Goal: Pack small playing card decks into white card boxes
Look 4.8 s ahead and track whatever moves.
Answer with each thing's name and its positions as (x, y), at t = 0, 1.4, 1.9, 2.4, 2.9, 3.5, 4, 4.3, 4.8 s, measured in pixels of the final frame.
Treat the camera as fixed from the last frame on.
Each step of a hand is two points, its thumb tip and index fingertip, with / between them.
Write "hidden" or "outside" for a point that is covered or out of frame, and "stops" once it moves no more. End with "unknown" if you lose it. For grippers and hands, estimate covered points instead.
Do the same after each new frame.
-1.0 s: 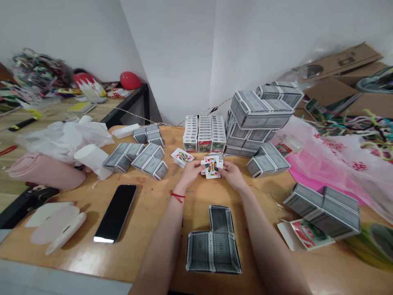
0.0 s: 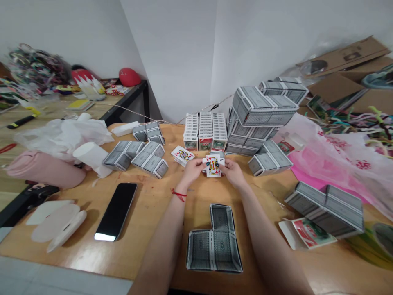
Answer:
interlocked face playing cards: (213, 166) (216, 165) (216, 166) (217, 165) (217, 166) (214, 166) (213, 165) (219, 159) (217, 159)
left hand: (209, 165)/(211, 162) (210, 165)/(213, 163) (210, 165)/(212, 163) (216, 166)/(216, 164) (215, 165)/(214, 165) (207, 161)/(207, 166) (207, 158)/(207, 169) (212, 163)/(215, 161) (208, 162)/(208, 165)

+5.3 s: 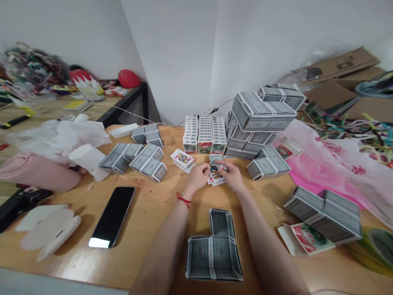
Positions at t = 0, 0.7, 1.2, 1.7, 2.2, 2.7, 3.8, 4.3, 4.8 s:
left hand: (209, 171)/(211, 174) (209, 169)/(210, 174) (210, 167)/(211, 171) (212, 170)/(214, 170) (210, 171)/(214, 172) (209, 166)/(209, 171) (207, 164)/(207, 167) (211, 167)/(209, 165) (212, 169)/(214, 167)
right hand: (217, 169)/(216, 161) (217, 170)/(215, 170) (220, 168)/(216, 167) (219, 168)/(217, 168) (218, 169)/(218, 169) (216, 172)/(217, 170) (217, 173)/(214, 170) (217, 168)/(216, 169) (222, 166)/(221, 166)

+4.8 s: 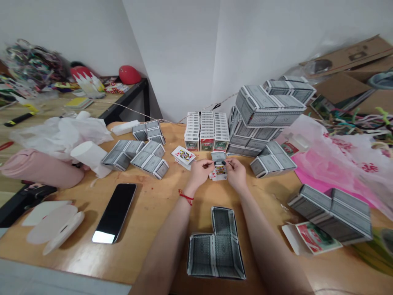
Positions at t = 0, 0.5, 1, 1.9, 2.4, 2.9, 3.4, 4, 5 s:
right hand: (225, 163)/(224, 163) (227, 160)/(227, 161) (222, 163)/(221, 164) (220, 166)/(219, 171) (227, 163)/(223, 165) (228, 160)/(226, 164) (219, 166)/(219, 169) stops

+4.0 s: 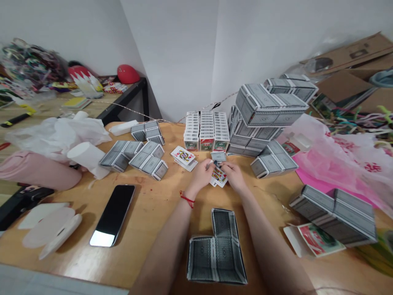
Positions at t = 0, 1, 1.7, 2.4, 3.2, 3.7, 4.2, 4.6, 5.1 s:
interlocked face playing cards: (218, 175) (218, 175) (216, 174) (213, 168) (214, 170) (218, 162) (214, 165) stops
left hand: (213, 165)/(214, 169) (213, 166)/(215, 169) (211, 164)/(210, 168) (211, 163)/(209, 161) (207, 162)/(209, 165) (213, 162)/(213, 163) (206, 160)/(207, 163) (205, 158)/(207, 158) (206, 159)/(209, 158)
right hand: (221, 168)/(220, 171) (219, 168)/(219, 172) (222, 173)/(214, 169) (219, 166)/(215, 165) (218, 167)/(216, 167) (226, 162)/(224, 156) (220, 164)/(219, 164) stops

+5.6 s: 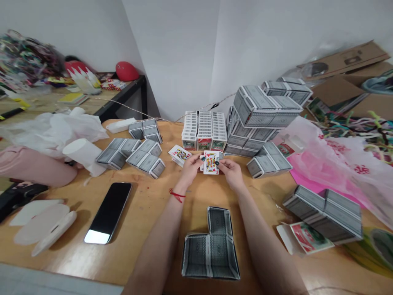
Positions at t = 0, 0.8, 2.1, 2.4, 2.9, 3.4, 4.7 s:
left hand: (205, 160)/(206, 153) (208, 164)/(210, 161) (208, 167)/(210, 169) (209, 168)/(213, 166) (208, 166)/(212, 166) (207, 165)/(211, 165) (203, 161)/(203, 160)
right hand: (217, 164)/(217, 165) (218, 164)/(218, 165) (219, 163)/(219, 163) (221, 162)/(220, 162) (222, 162)/(221, 161) (220, 164)/(219, 163) (214, 171)/(208, 165)

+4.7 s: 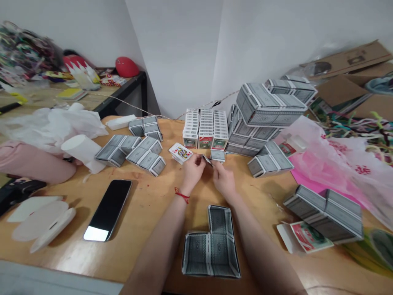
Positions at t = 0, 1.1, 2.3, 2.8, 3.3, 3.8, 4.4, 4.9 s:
right hand: (215, 169)/(209, 164) (215, 171)/(205, 160) (219, 165)/(215, 165) (214, 166)/(210, 162) (221, 163)/(217, 165) (214, 167)/(211, 165) (222, 165)/(217, 165) (214, 167)/(213, 172)

